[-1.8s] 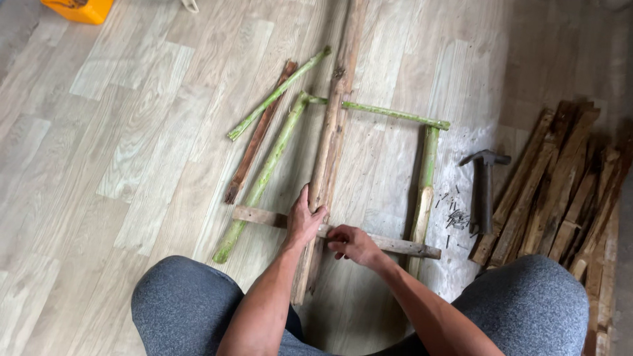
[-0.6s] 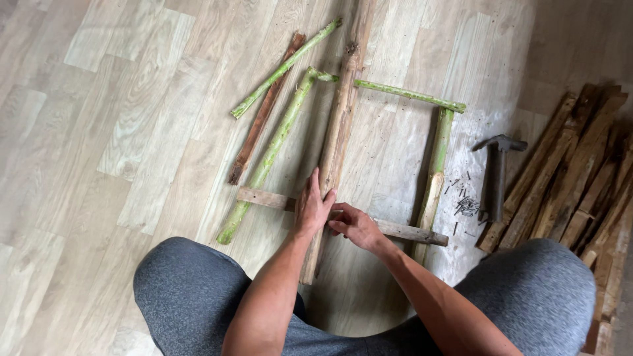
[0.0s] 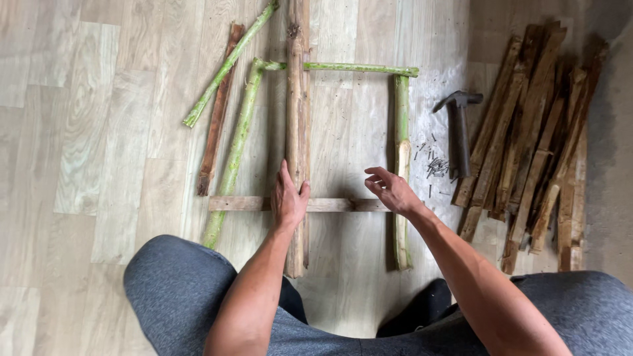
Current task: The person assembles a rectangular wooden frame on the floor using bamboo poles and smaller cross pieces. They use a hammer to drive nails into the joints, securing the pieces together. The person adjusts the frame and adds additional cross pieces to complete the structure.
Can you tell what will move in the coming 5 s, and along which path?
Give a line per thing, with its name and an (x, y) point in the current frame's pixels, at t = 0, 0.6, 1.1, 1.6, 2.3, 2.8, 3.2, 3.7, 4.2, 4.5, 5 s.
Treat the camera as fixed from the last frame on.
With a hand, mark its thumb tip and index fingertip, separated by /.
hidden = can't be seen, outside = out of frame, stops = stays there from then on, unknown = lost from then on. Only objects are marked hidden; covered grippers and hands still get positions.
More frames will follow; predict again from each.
thin green bamboo stick: (230, 62) (230, 62) (230, 62) (230, 62) (230, 62) (230, 62) (224, 54) (219, 68) (216, 88) (238, 79) (252, 95)
left hand: (309, 182)/(281, 159) (313, 189)/(286, 166) (316, 194)/(289, 166) (314, 196)/(283, 169) (286, 171)/(278, 167) (223, 145)/(208, 129) (224, 145)/(211, 129) (220, 149)/(213, 144) (236, 156)/(247, 165) (266, 172)/(279, 175) (266, 154)/(268, 148)
right hand: (366, 181)/(367, 171) (343, 210)/(347, 192) (332, 220)/(338, 201) (328, 218)/(339, 198) (305, 184)/(313, 195) (284, 164)/(282, 158) (274, 160)/(272, 152) (273, 158)/(271, 149) (267, 146)/(264, 146) (257, 135)/(252, 140) (288, 131)/(283, 133)

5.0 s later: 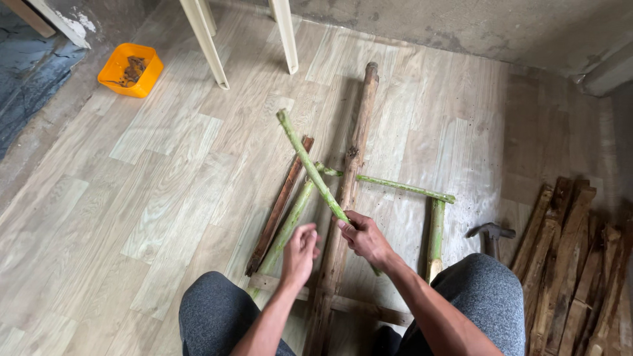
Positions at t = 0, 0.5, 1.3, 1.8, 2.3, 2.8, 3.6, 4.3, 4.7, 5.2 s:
thin green bamboo stick: (325, 192) (322, 172) (365, 182) (384, 178) (392, 178) (393, 177) (402, 173) (395, 173) stops
thick green bamboo pole: (284, 232) (284, 232) (284, 232) (284, 232) (284, 232) (284, 232) (284, 232) (284, 232) (300, 217) (295, 173)
left hand: (314, 234)/(316, 229) (329, 175)/(326, 169) (350, 196)/(346, 189) (351, 177)/(350, 167) (357, 175)/(358, 165) (358, 171)/(360, 157) (359, 172)/(362, 156) (327, 156)/(320, 148) (304, 229)/(292, 215) (299, 179)/(291, 161)
right hand: (340, 222)/(334, 222) (365, 208)/(366, 203) (390, 165)/(383, 176) (416, 180)/(407, 186) (426, 182)/(417, 185) (428, 189)/(418, 192) (404, 198)/(400, 202) (395, 204)/(393, 212) (368, 222)/(372, 234) (377, 224)/(380, 235)

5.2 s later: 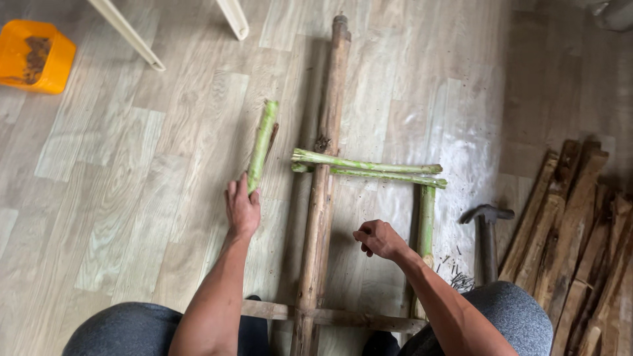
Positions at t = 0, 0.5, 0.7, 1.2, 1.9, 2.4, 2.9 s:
thin green bamboo stick: (366, 165) (366, 165) (366, 165) (385, 178) (371, 157) (389, 166) (393, 176)
thick green bamboo pole: (249, 188) (299, 143) (373, 185) (456, 241) (469, 274) (462, 279) (462, 282)
left hand: (257, 190)/(243, 171) (295, 138)/(285, 110) (369, 153)/(368, 134) (372, 184)/(377, 166) (347, 167)/(353, 156) (360, 172)/(369, 160) (366, 183)/(375, 171)
right hand: (356, 232)/(361, 242) (356, 223)/(356, 232) (374, 212)/(360, 202) (435, 237)/(433, 248) (453, 265)/(455, 267) (449, 282)/(455, 287) (446, 285)/(451, 284)

